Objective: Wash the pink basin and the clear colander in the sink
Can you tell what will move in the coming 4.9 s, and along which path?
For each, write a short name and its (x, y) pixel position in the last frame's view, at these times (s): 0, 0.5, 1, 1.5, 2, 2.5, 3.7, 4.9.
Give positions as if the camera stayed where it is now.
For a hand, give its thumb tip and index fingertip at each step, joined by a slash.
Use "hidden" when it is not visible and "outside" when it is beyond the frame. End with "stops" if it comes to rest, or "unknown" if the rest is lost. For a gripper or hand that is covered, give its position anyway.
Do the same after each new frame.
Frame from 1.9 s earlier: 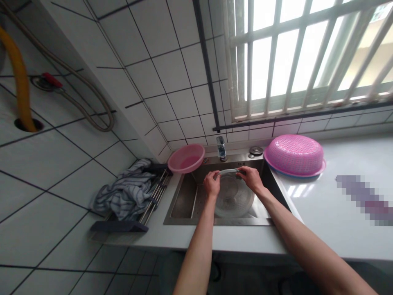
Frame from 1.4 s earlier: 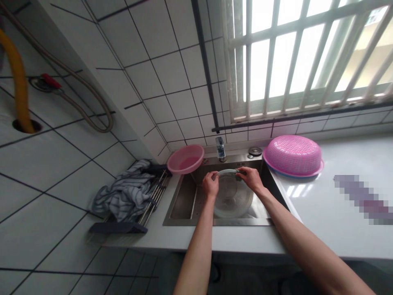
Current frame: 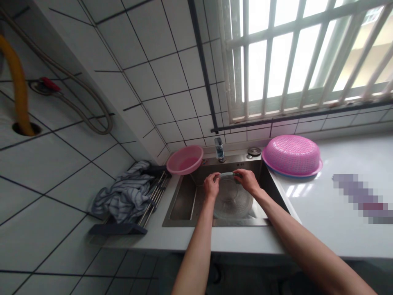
left hand: (219, 178)/(221, 174) (221, 178)/(223, 174) (224, 180)/(227, 177) (223, 180)/(226, 177) (221, 179)/(224, 176) (216, 176)/(218, 172) (212, 177)/(212, 173) (221, 178)/(224, 177)
right hand: (235, 178)/(232, 174) (233, 178)/(231, 174) (231, 181)/(228, 178) (231, 181)/(229, 177) (232, 179)/(230, 175) (235, 175)/(233, 172) (239, 171)/(237, 167) (234, 177)/(230, 173)

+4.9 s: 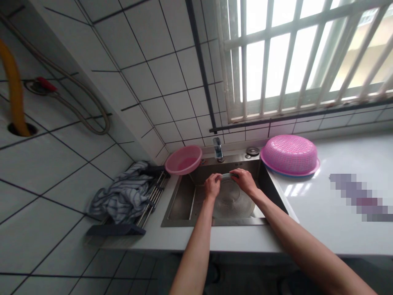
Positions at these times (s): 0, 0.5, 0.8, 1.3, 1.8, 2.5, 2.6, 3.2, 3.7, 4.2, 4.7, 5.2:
clear plastic colander: (233, 197) (231, 198) (232, 194) (233, 197) (231, 197) (234, 198) (230, 199) (231, 189) (232, 196) stops
green scrubbing cloth: (232, 175) (231, 178) (237, 174) (234, 176) (232, 178) (232, 177) (228, 179) (241, 171) (234, 175) (231, 177) stops
left hand: (220, 178)/(222, 177) (222, 178)/(224, 179) (217, 177)/(218, 176) (220, 178)/(222, 177) (222, 180)/(225, 179) (223, 180)/(226, 179) (224, 180)/(227, 180) (214, 177)/(213, 171) (222, 178)/(224, 176) stops
right hand: (232, 177)/(229, 173) (231, 179)/(228, 175) (235, 174)/(233, 171) (234, 177)/(231, 173) (232, 179)/(229, 175) (232, 179)/(229, 176) (229, 181)/(226, 178) (240, 170)/(239, 167) (233, 178)/(230, 174) stops

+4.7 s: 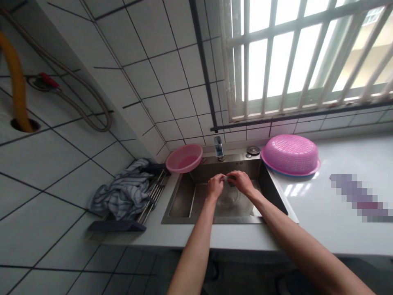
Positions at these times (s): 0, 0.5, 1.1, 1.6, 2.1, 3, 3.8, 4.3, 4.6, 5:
clear plastic colander: (231, 197) (231, 196) (232, 194) (228, 187) (230, 195) stops
green scrubbing cloth: (230, 180) (231, 179) (237, 174) (239, 171) (233, 176) (236, 175) (232, 175) stops
left hand: (222, 180)/(227, 178) (220, 178)/(224, 176) (218, 176)/(221, 174) (210, 174)/(211, 172) (219, 177)/(221, 175) (217, 177)/(219, 175) (220, 179)/(223, 177) (217, 177)/(219, 175) (220, 178)/(223, 178) (220, 178)/(223, 177)
right hand: (229, 180)/(227, 176) (230, 178)/(228, 174) (235, 174)/(233, 171) (239, 170)/(239, 166) (233, 176)/(230, 173) (234, 176)/(232, 173) (231, 178)/(229, 174) stops

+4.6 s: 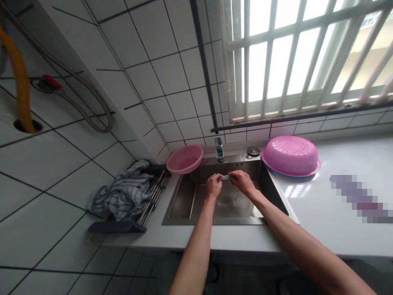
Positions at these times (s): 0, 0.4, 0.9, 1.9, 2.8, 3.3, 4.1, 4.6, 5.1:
clear plastic colander: (232, 197) (232, 196) (231, 197) (229, 191) (228, 189) (228, 188) (231, 197) (228, 187) (225, 198)
green scrubbing cloth: (230, 178) (232, 176) (227, 178) (238, 175) (239, 174) (240, 173) (231, 176) (242, 174) (229, 185)
left hand: (221, 179)/(224, 178) (221, 179)/(224, 178) (223, 179)/(226, 178) (212, 176)/(214, 172) (211, 174)/(212, 171) (210, 173)/(211, 170) (221, 178)/(225, 178) (207, 173)/(206, 170) (217, 173)/(220, 177)
right hand: (231, 178)/(228, 175) (232, 177)/(229, 174) (230, 179)/(227, 176) (238, 173)/(237, 170) (239, 172)/(237, 168) (239, 172)/(237, 169) (232, 179)/(227, 175) (241, 173)/(240, 170) (226, 184)/(224, 179)

